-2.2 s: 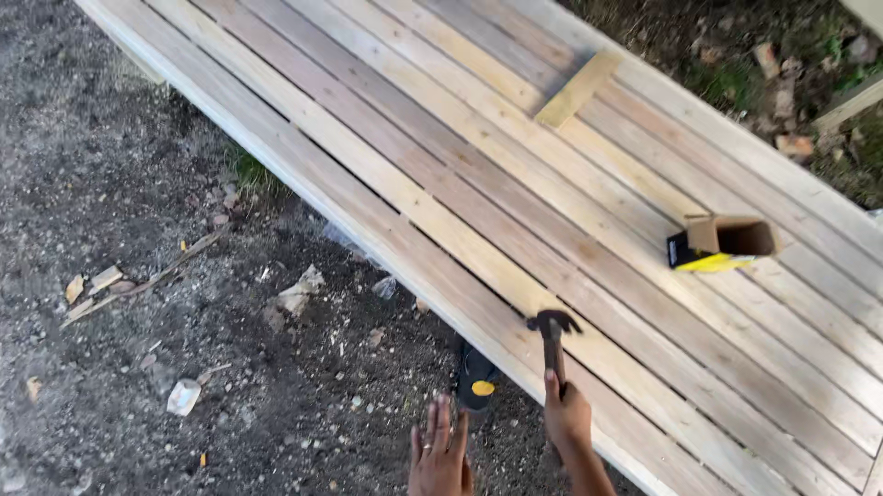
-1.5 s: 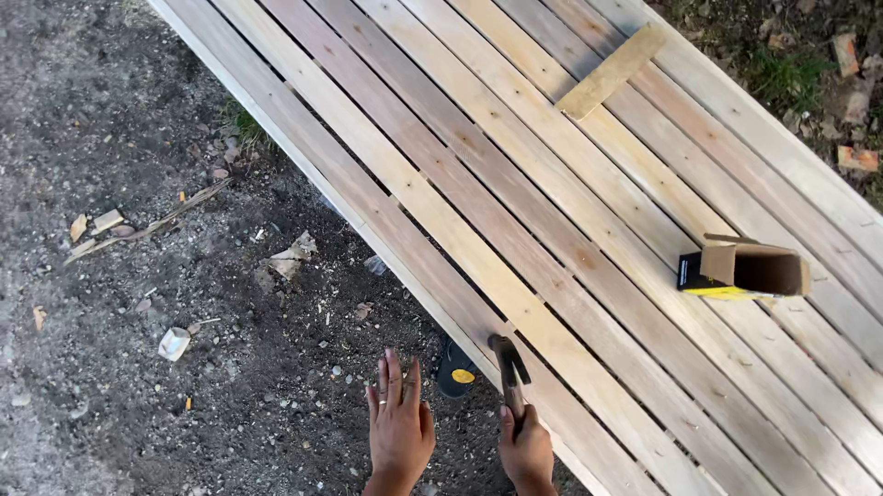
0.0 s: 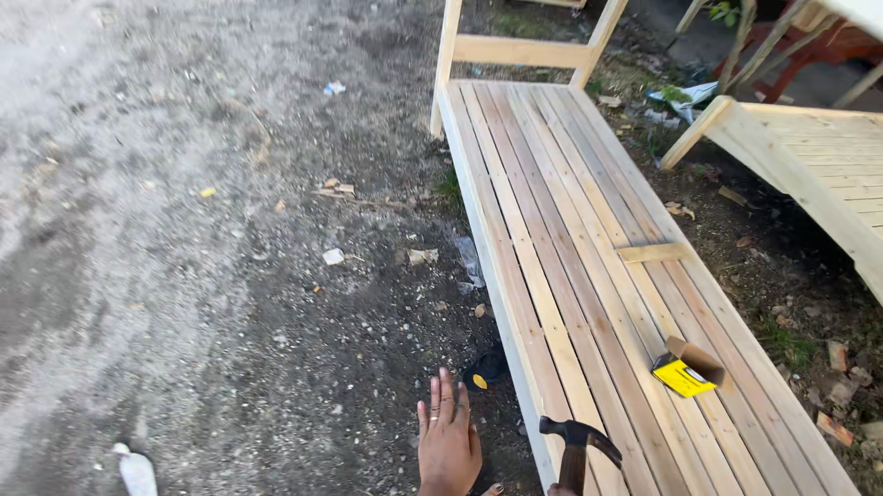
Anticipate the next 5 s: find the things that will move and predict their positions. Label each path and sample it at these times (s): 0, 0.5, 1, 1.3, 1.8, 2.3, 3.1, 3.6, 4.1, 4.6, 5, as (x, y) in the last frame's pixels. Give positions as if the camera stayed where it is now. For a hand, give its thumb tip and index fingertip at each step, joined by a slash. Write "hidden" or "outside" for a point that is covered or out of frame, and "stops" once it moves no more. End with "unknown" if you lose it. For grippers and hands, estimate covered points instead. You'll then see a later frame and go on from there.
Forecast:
claw hammer with dark wooden handle: hidden outside outside outside outside outside outside outside outside outside (475, 352)
left hand: (467, 429)/(458, 385) outside outside outside outside outside outside outside outside (365, 492)/(336, 441) (372, 271)/(363, 245)

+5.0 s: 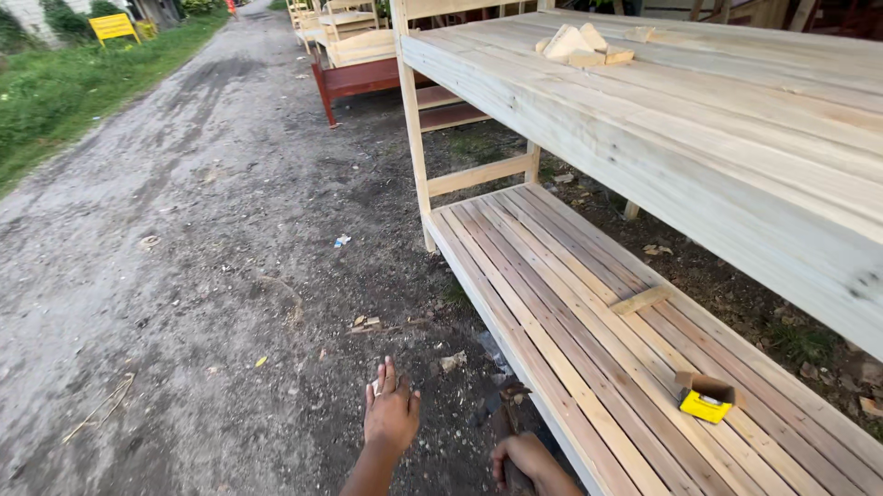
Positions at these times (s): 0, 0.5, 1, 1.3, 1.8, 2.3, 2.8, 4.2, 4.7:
claw hammer with dark wooden handle: (505, 431) (458, 263) (442, 217) (439, 225) (449, 219) (459, 225) (490, 210) (490, 210) (481, 231)
flat wooden wedge block: (640, 299) (640, 299) (640, 299) (640, 299) hidden hidden hidden (502, 228) (442, 224)
left hand: (416, 393)/(404, 375) (426, 298)/(421, 289) (417, 260)/(408, 244) (429, 258)/(423, 246) (442, 270)/(433, 259) (467, 266)/(459, 252) (515, 259)/(513, 244) (499, 245)/(493, 249) (440, 238)/(433, 240)
right hand: (494, 450)/(496, 459) (484, 341)/(482, 348) (474, 305)/(474, 309) (477, 294)/(481, 297) (490, 272)/(492, 264) (495, 276)/(493, 259) (528, 266)/(533, 260) (517, 254)/(520, 246) (479, 286)/(491, 270)

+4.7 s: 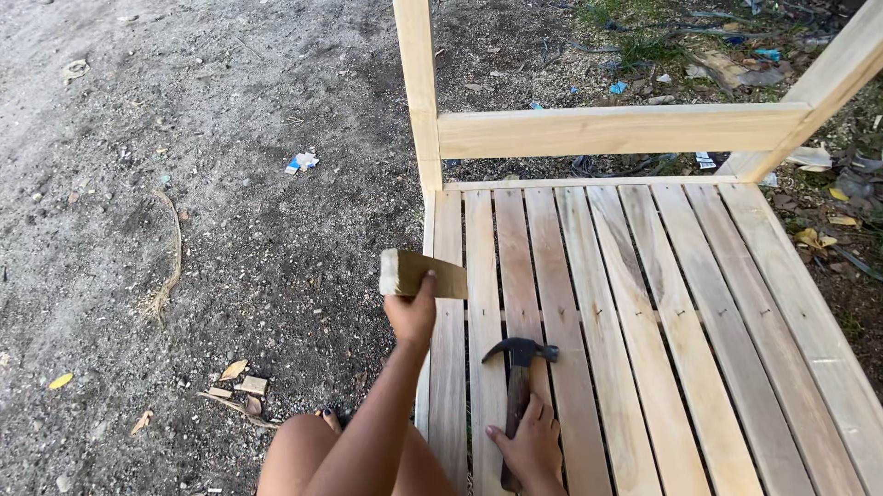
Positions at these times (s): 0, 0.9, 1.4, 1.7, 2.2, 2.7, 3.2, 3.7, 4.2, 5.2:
claw hammer with dark wooden handle: (519, 393) (470, 273) (452, 253) (441, 259) (471, 255) (422, 243) (473, 302) (462, 304) (475, 307) (574, 346)
flat wooden wedge block: (421, 276) (465, 257) (460, 256) (457, 256) (457, 256) (455, 258) (455, 258) (453, 257) (452, 255) (455, 270)
left hand: (431, 272)/(418, 267) (482, 296)/(462, 258) (482, 294)/(463, 255) (480, 296)/(461, 255) (479, 293)/(460, 254) (478, 296)/(464, 255) (472, 299)/(463, 261) (470, 302)/(463, 260) (471, 293)/(460, 252) (475, 291)/(457, 263)
right hand: (485, 425)/(536, 387) (512, 318)/(512, 320) (506, 311)/(510, 324) (503, 314)/(504, 320) (515, 309)/(526, 316) (500, 311)/(516, 311) (504, 344)/(517, 340) (504, 344)/(520, 345) (502, 342)/(516, 351) (574, 365)/(589, 376)

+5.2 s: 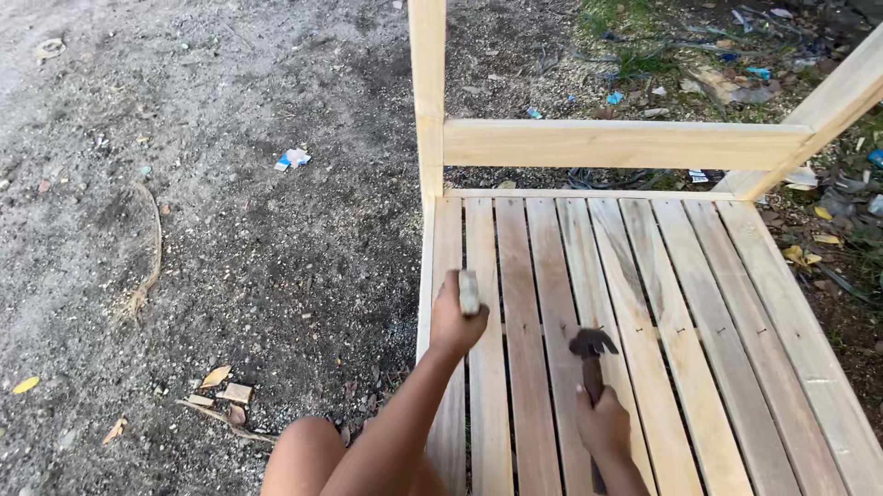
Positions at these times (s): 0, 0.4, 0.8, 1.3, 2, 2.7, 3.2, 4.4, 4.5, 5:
claw hammer with dark wooden handle: (593, 379) (594, 377) (588, 361) (589, 353) (615, 300) (565, 306) (573, 318) (556, 360) (572, 350) (561, 342)
flat wooden wedge block: (468, 292) (458, 316) (455, 310) (479, 208) (499, 256) (511, 277) (514, 269) stops
left hand: (480, 309)/(462, 279) (474, 323)/(458, 293) (469, 318)/(450, 285) (488, 221)/(468, 194) (519, 282)/(494, 251) (531, 291)/(505, 256) (528, 296)/(505, 259) (518, 297)/(511, 257) (517, 300)/(511, 260) (528, 298)/(511, 257)
right hand: (575, 385)/(589, 396) (584, 386)/(598, 398) (579, 372)/(594, 383) (578, 363)/(589, 380) (604, 315)/(615, 329) (559, 320)/(574, 323) (561, 329)/(574, 325) (548, 369)/(558, 377) (555, 365)/(564, 369) (554, 354)/(564, 368)

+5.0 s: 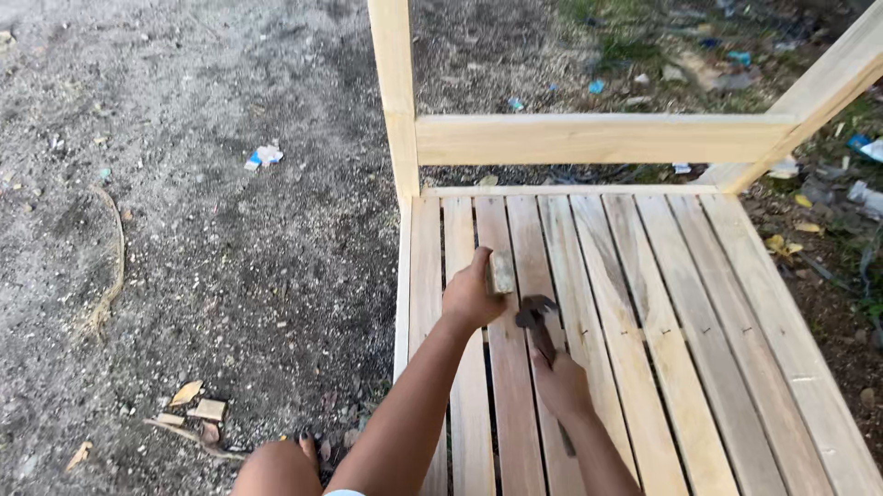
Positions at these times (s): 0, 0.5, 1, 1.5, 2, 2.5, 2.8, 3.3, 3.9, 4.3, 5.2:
claw hammer with dark wooden handle: (544, 344) (603, 402) (599, 401) (595, 399) (596, 397) (609, 326) (626, 329) (608, 341) (619, 337) (579, 356) (566, 361)
flat wooden wedge block: (499, 273) (492, 352) (470, 261) (528, 370) (533, 296) (532, 275) (541, 277) (536, 278) (545, 282) (549, 285) (552, 287)
left hand: (508, 302)/(490, 259) (504, 369)/(489, 334) (492, 291)/(467, 258) (540, 386)/(525, 357) (545, 313)/(526, 273) (548, 300)/(527, 259) (551, 305)/(536, 261) (549, 304)/(533, 262) (553, 307)/(539, 265) (550, 309)/(542, 266) (553, 316)/(546, 269)
right hand: (536, 358)/(548, 371) (591, 409)/(606, 417) (584, 405)/(599, 417) (583, 406)/(599, 417) (583, 402)/(598, 413) (601, 339)/(606, 331) (602, 341)/(613, 315) (605, 346)/(613, 339) (606, 345)/(616, 343) (571, 363)/(584, 371) (558, 368)/(568, 378)

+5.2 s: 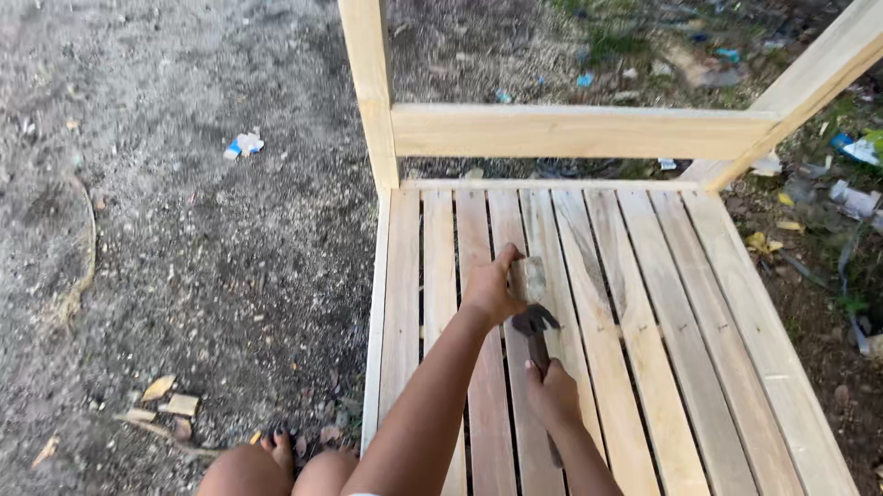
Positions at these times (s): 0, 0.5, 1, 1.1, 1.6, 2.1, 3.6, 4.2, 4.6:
claw hammer with dark wooden handle: (539, 354) (632, 412) (612, 405) (609, 405) (606, 403) (604, 402) (638, 357) (624, 351) (656, 347)
flat wooden wedge block: (526, 280) (530, 299) (517, 298) (515, 297) (492, 271) (542, 363) (569, 291) stops
left hand: (526, 308)/(520, 262) (537, 330)/(522, 279) (525, 326)/(509, 282) (527, 322)/(511, 277) (512, 300)/(503, 264) (554, 386)/(546, 360) (582, 313)/(569, 268) (577, 314)/(568, 271) (568, 316)/(568, 275)
right hand: (531, 361)/(542, 372) (613, 410)/(627, 423) (599, 410)/(614, 422) (596, 411)/(610, 424) (592, 412)/(607, 424) (589, 410)/(604, 423) (619, 371)/(628, 367) (613, 368)/(618, 373) (632, 358)/(628, 364)

